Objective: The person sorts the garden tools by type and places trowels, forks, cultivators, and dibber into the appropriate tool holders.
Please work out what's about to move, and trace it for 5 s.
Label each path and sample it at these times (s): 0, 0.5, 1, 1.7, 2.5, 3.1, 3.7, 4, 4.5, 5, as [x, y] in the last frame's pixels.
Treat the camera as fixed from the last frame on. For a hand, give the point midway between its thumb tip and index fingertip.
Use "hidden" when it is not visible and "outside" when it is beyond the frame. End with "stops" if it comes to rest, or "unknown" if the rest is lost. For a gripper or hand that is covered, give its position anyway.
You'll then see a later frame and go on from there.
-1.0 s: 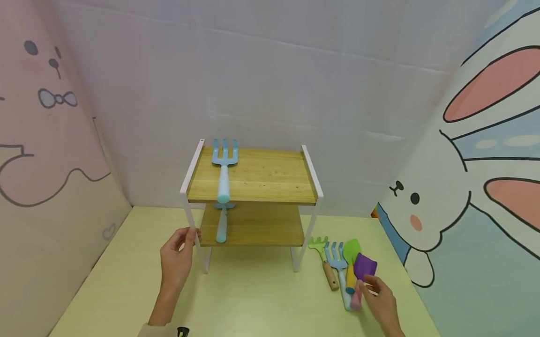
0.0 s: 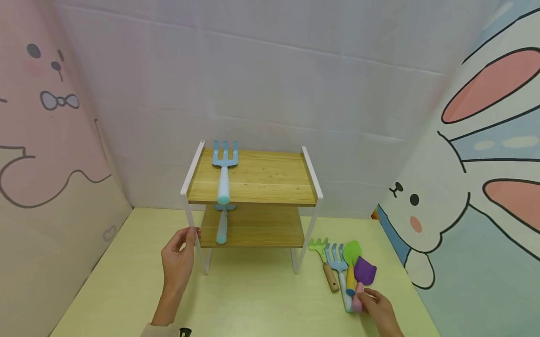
purple shovel with pink handle: [360, 283] [360, 283] [358, 284] [349, 282] [336, 276] [321, 273] [305, 269] [299, 264] [288, 252] [278, 243]
right hand: [360, 290] [360, 290] [356, 293] [345, 295] [333, 290] [317, 287] [304, 283] [299, 280] [289, 270] [280, 259]

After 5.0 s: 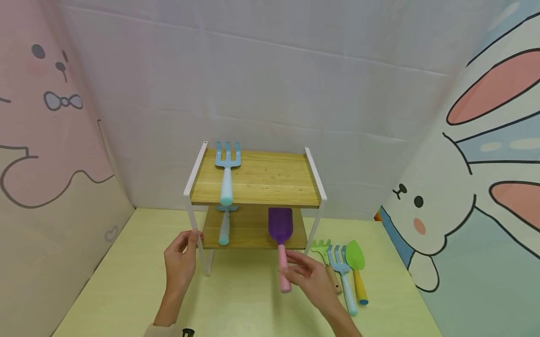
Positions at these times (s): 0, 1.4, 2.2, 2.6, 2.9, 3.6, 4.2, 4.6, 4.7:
purple shovel with pink handle: [281, 244] [265, 228] [259, 222] stops
right hand: [282, 261] [266, 237] [257, 229] [254, 226] [253, 225] [257, 226] [267, 232] [274, 239] [276, 241]

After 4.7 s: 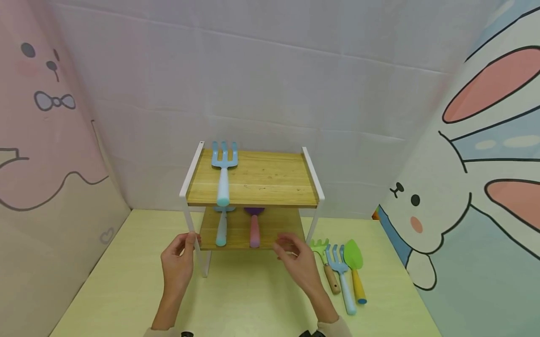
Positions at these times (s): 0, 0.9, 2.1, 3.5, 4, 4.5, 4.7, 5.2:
green rake with wooden handle: [327, 265] [327, 265] [327, 265] [323, 269] [322, 275] [321, 281] [321, 284] [324, 285]
right hand: [273, 241] [300, 262] [327, 269] [328, 280] [324, 283] [320, 290] stops

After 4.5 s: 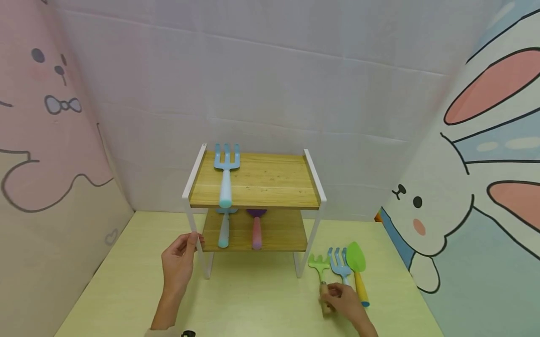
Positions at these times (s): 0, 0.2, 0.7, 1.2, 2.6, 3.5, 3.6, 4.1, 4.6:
green rake with wooden handle: [323, 283] [323, 286] [326, 287] [331, 283] [339, 266] [322, 254] [317, 251] [303, 237] [290, 223]
right hand: [323, 292] [322, 294] [324, 296] [329, 291] [333, 278] [318, 265] [315, 263] [299, 252] [288, 238]

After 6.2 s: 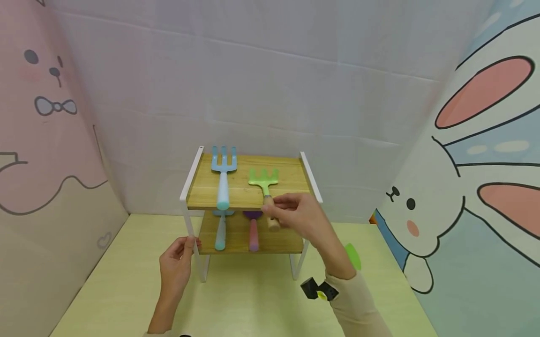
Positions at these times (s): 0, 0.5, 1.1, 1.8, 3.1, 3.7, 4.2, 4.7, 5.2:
green rake with wooden handle: [267, 197] [263, 189] [259, 181] [256, 176] stops
right hand: [266, 206] [260, 197] [257, 188] [255, 187] [261, 186] [270, 191] [278, 202] [288, 218] [300, 229]

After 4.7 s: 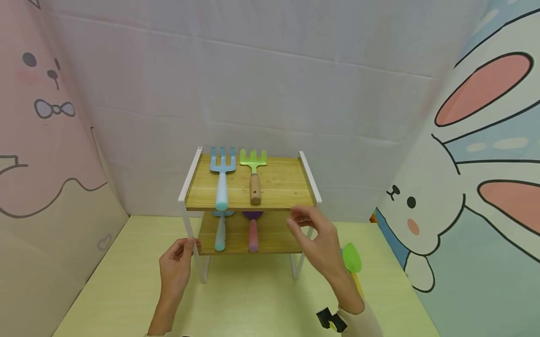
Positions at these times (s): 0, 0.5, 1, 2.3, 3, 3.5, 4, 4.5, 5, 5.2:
light blue garden fork: [340, 254] [340, 254] [340, 254] [340, 254] [340, 254] [342, 279] [338, 281] [336, 287] stops
right hand: [287, 217] [300, 228] [310, 242] [334, 266] [345, 286] [345, 295] [338, 299] [334, 302] stops

